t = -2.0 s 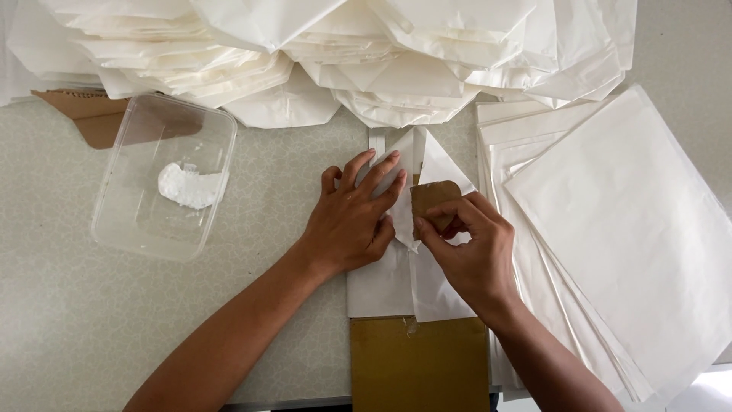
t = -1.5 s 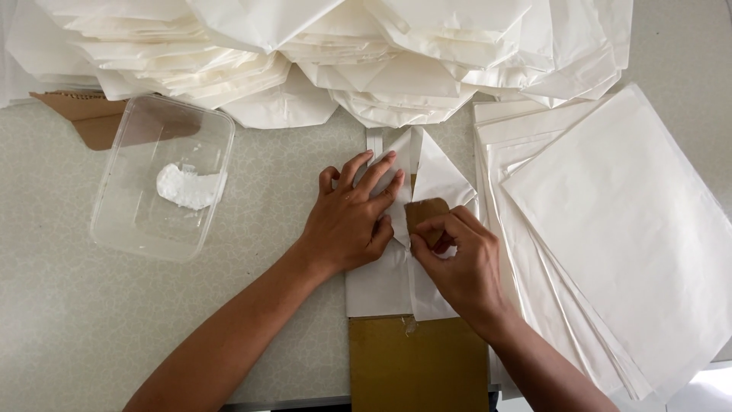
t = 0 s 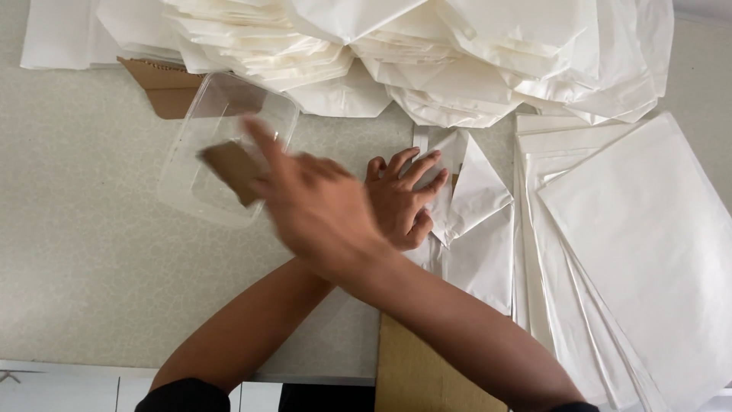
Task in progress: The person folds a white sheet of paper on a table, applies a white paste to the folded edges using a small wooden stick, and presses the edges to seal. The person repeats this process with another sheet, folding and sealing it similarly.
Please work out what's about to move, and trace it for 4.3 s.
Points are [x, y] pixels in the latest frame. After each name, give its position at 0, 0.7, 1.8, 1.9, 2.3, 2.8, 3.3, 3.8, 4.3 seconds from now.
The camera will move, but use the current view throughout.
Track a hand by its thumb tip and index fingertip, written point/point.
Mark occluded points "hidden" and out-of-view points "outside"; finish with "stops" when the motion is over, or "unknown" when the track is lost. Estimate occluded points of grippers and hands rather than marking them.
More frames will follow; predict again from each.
small brown cardboard glue spreader: [233, 172] [207, 196] stops
folded white paper bag: [455, 235] [452, 243] [446, 232] [443, 236] [438, 242] [436, 245] stops
left hand: [425, 214]/[443, 177] [425, 226]/[441, 188] [407, 208]/[449, 183] [414, 188]/[446, 179] [416, 198]/[439, 168] [424, 194]/[437, 176] [428, 195]/[437, 184] [426, 197]/[436, 199] [404, 210]/[431, 207]
right hand: [261, 181]/[246, 113] [357, 194]/[359, 182] [465, 178]/[476, 159] [461, 182]/[472, 164] [455, 186]/[463, 171] [458, 176]/[465, 171] [466, 193]/[465, 187] [461, 199]/[459, 194] [450, 232]/[450, 199]

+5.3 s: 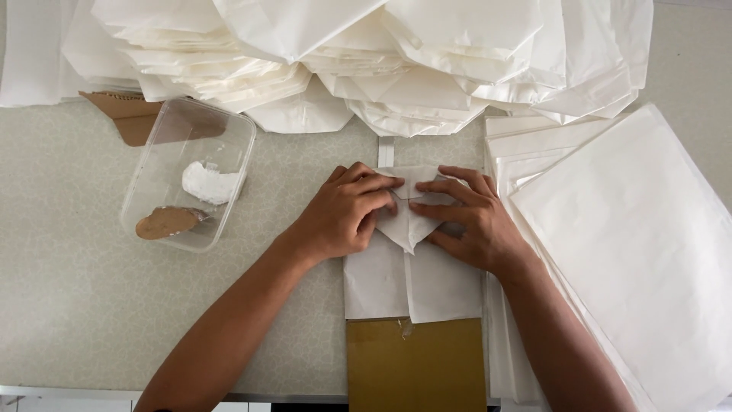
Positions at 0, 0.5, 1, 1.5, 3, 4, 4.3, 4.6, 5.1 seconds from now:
left hand: [371, 209]/[392, 214] [400, 225]/[388, 223] [400, 208]/[397, 208] [403, 212]/[412, 206] [378, 201]/[386, 184] [388, 214]/[406, 181] [398, 221]/[411, 203] [409, 228]/[406, 202] [402, 177]/[409, 165]
right hand: [427, 231]/[415, 210] [426, 218]/[423, 212] [421, 208]/[427, 209] [423, 206]/[435, 211] [421, 208]/[419, 200] [436, 205]/[418, 175] [412, 217]/[417, 202] [419, 232]/[418, 202] [441, 185]/[431, 165]

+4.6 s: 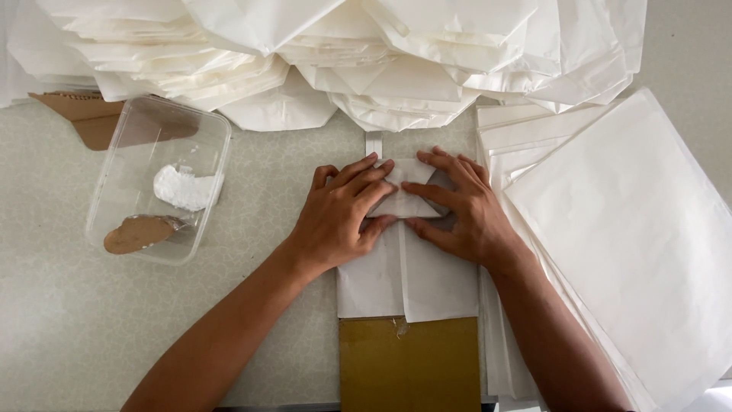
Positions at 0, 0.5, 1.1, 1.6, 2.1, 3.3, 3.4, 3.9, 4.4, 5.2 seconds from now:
small brown cardboard glue spreader: [137, 233] [137, 233] [137, 233] [137, 233] [137, 233] [142, 181] [165, 174] [221, 130] [433, 117] [412, 182]
folded white paper bag: [406, 240] [405, 237] [408, 243] [405, 254] [403, 241] [412, 244] [415, 243] [418, 245] [416, 247] [409, 258]
left hand: [396, 218]/[391, 190] [387, 165]/[394, 151] [399, 183]/[389, 165] [400, 177]/[394, 193] [391, 168]/[387, 177] [398, 155]/[398, 169] [395, 157]/[401, 169] [394, 161]/[405, 143] [408, 196]/[406, 187] [394, 219]/[386, 232]
right hand: [407, 222]/[405, 191] [427, 172]/[416, 152] [414, 175]/[412, 155] [429, 161]/[431, 181] [385, 154]/[385, 137] [166, 180]/[161, 180] [188, 171]/[188, 172] [257, 133]/[271, 97] [453, 114]/[455, 93] [414, 196]/[417, 189]

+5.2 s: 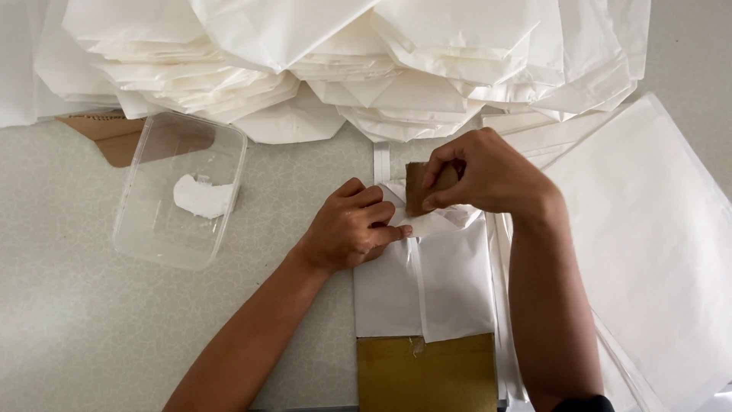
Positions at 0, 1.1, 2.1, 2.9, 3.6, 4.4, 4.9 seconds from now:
small brown cardboard glue spreader: [426, 187] [437, 165] [421, 189] [466, 124] [421, 141] [294, 194] [217, 226]
folded white paper bag: [423, 261] [421, 263] [420, 268] [421, 266] [427, 266] [432, 259] [402, 309]
left hand: [408, 223]/[400, 235] [414, 224]/[388, 238] [414, 227]/[396, 240] [413, 218]/[408, 215] [410, 193]/[406, 191] [417, 194]/[400, 176] [403, 207]/[390, 203]
right hand: [427, 201]/[430, 193] [434, 181]/[446, 172] [418, 217]/[433, 205] [445, 138]/[488, 147] [399, 168]/[429, 164] [190, 256]/[185, 192] [263, 229]/[266, 143]

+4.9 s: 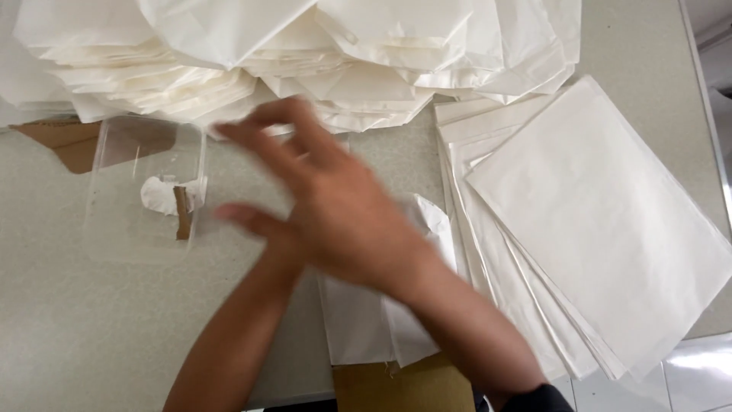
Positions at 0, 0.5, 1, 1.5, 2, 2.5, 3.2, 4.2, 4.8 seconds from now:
folded white paper bag: [377, 300] [322, 184] [297, 160] [321, 178] [383, 243] [395, 263] [384, 283] [366, 238] [498, 23]
olive-brown cardboard template: [398, 373] [383, 270] [389, 252] [427, 298] [434, 333] stops
left hand: [373, 201]/[360, 199] [263, 117]/[266, 140] [203, 83]/[204, 114] [203, 93]/[215, 112] [375, 142]/[355, 177] [361, 172]/[355, 194] [382, 197]/[372, 206] [340, 175]/[344, 150] [302, 192]/[274, 179]
right hand: [218, 216]/[216, 134] [387, 191]/[399, 145] [451, 238]/[449, 206] [472, 225]/[474, 235] [388, 157]/[393, 170] [406, 165]/[410, 180] [403, 181]/[404, 199] [409, 168]/[403, 165] [613, 88]/[597, 137]

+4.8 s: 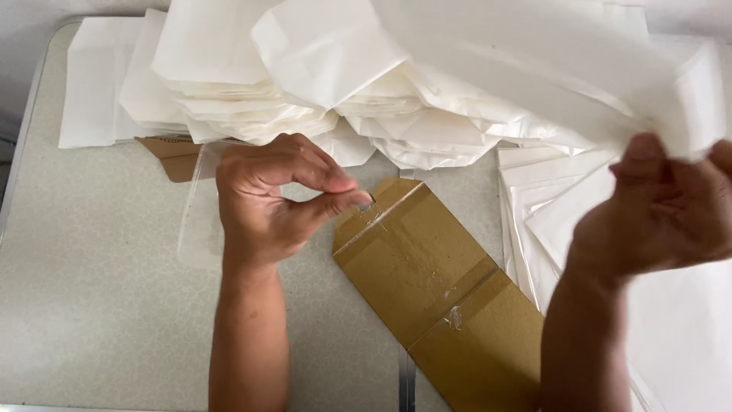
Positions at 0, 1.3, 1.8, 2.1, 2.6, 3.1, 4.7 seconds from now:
folded white paper bag: [549, 69] [373, 50] stops
olive-brown cardboard template: [446, 300] [423, 293] [430, 272] [420, 270] [411, 278] [411, 284] [392, 211]
flat white paper sheet: [663, 298] [663, 298] [663, 298] [663, 298] [663, 298] [673, 271] [436, 329]
left hand: [369, 199]/[348, 186] [427, 266]/[410, 242] [429, 232]/[424, 199] [425, 246]/[421, 206] [421, 242]/[389, 243] [423, 220]/[404, 206] [440, 281]/[442, 257]
right hand: [657, 131]/[639, 175] [429, 278]/[455, 233] [477, 243]/[473, 216] [443, 259]/[472, 219] [504, 214]/[518, 186] [522, 227]/[517, 219] [415, 185]/[432, 178]

